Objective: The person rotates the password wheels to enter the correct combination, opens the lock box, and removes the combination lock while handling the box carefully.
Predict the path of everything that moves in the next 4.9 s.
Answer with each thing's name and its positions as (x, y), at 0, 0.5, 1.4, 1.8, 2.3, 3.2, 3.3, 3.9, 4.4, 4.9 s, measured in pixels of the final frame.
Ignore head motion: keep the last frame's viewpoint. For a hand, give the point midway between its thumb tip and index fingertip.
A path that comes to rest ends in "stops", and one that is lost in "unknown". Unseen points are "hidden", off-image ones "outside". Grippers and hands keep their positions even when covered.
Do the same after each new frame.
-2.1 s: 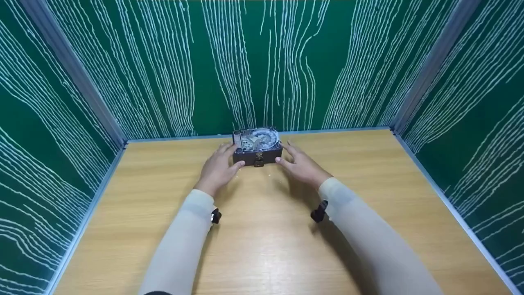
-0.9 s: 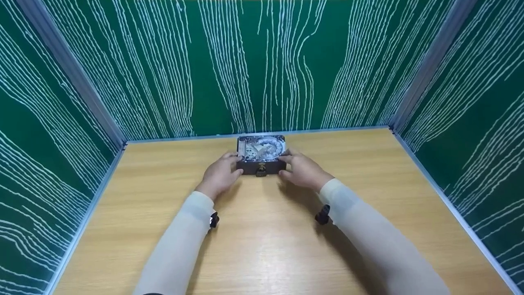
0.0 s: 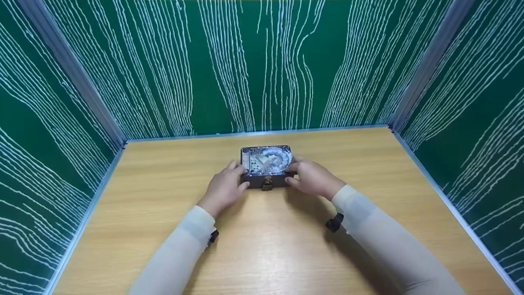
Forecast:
left hand: (259, 175) (259, 176) (276, 188) (279, 191) (278, 191) (276, 183) stops
right hand: (296, 175) (296, 176) (286, 196) (284, 195) (280, 191) (284, 184) stops

